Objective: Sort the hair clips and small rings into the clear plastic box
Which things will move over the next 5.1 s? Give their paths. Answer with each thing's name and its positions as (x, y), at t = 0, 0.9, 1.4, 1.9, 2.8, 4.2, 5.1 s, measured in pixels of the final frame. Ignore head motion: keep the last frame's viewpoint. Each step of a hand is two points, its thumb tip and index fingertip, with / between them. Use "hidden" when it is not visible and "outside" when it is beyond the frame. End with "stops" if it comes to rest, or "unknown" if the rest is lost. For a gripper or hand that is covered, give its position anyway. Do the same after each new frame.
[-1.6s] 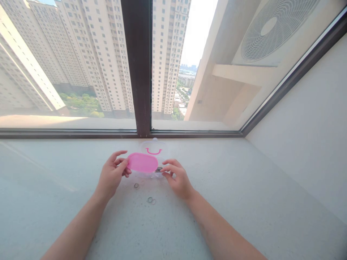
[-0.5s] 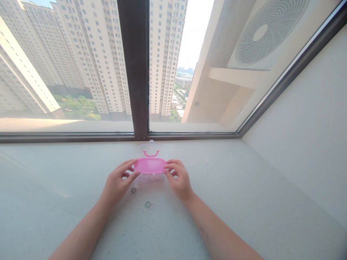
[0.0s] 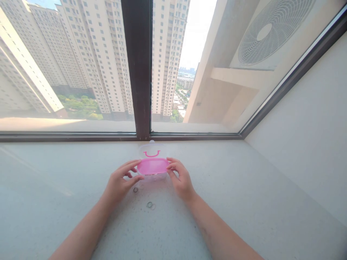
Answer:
left hand: (143, 174)/(142, 162) (142, 171)/(142, 164) (141, 169)/(141, 163) (140, 169)/(140, 160) (133, 170)/(130, 174) (152, 182)/(151, 186) (154, 182)/(151, 187)
right hand: (170, 170)/(167, 170) (168, 170)/(164, 166) (167, 171)/(163, 162) (164, 174)/(162, 160) (163, 185)/(162, 182) (160, 180)/(159, 181) (153, 186)/(154, 185)

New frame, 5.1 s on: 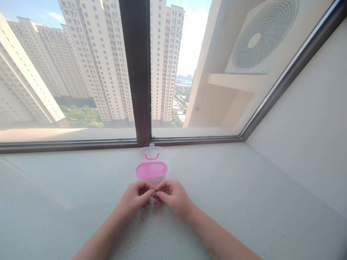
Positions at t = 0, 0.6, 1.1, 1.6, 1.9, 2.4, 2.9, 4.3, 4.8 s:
small thin ring: (155, 191) (156, 189) (158, 189) (160, 185) (159, 182) (157, 180) (157, 184) (153, 186) (154, 185)
left hand: (156, 190)/(154, 195) (155, 190)/(154, 193) (157, 189)/(155, 193) (158, 187)/(157, 189) (154, 180)/(154, 183) (154, 179)/(152, 183) (155, 184)/(155, 188) (152, 186)/(150, 191) (151, 184)/(151, 191)
right hand: (155, 194)/(156, 193) (159, 190)/(158, 195) (160, 191)/(159, 193) (166, 184)/(165, 186) (167, 181)/(166, 184) (163, 176)/(162, 180) (161, 182)/(160, 187) (156, 186)/(157, 191) (157, 186)/(157, 190)

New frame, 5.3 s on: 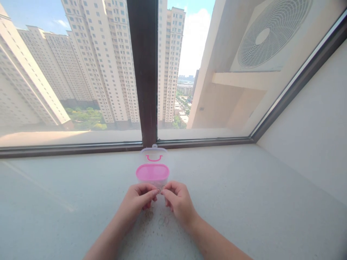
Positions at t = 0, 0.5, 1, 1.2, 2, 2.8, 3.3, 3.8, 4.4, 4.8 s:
left hand: (158, 190)/(158, 197) (159, 190)/(157, 196) (159, 190)/(157, 197) (159, 190)/(157, 199) (159, 190)/(157, 199) (159, 190)/(157, 199) (158, 190)/(156, 199) (160, 191)/(157, 199) (163, 198)/(162, 202) (164, 199)/(163, 209)

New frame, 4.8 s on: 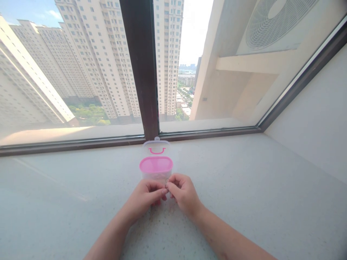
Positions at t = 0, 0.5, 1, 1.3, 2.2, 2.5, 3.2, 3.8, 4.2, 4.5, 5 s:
left hand: (168, 190)/(168, 198) (169, 192)/(168, 199) (163, 185)/(161, 193) (162, 184)/(161, 192) (163, 183)/(162, 191) (162, 182)/(159, 192) (164, 182)/(161, 191) (164, 182)/(162, 190) (163, 182)/(161, 190) stops

